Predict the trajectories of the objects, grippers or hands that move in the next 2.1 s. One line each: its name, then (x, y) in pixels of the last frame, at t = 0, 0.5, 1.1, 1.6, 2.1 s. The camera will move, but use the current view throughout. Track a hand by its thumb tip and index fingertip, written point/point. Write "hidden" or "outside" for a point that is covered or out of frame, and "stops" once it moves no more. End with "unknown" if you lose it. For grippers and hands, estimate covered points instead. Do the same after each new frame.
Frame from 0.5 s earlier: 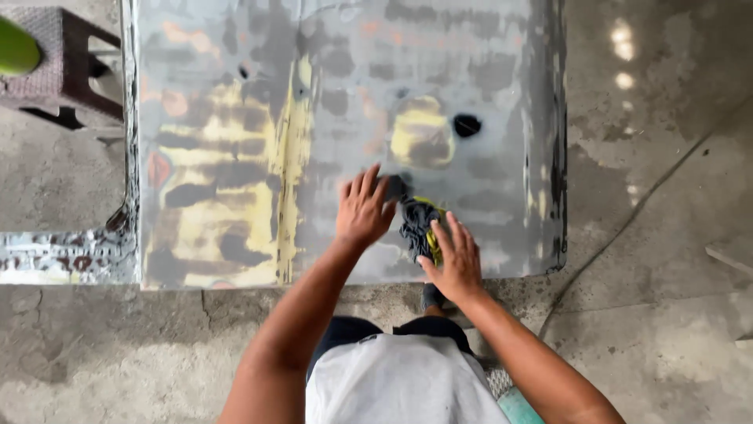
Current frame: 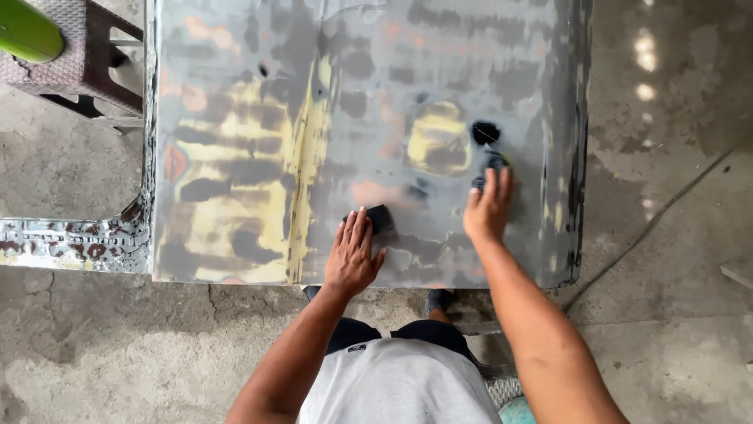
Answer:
black sanding block: (374, 220) (412, 176) (433, 221) (416, 196) (395, 132)
crumpled dark gray and yellow rag: (491, 171) (520, 202) (516, 197) (512, 196) (520, 199)
left hand: (383, 250)/(365, 216) (425, 213)/(412, 176) (442, 264)/(439, 224) (432, 245)/(425, 207) (415, 170)/(404, 134)
right hand: (475, 188)/(489, 169) (496, 218)/(520, 199) (494, 219)/(516, 198) (491, 219)/(514, 198) (493, 214)/(523, 194)

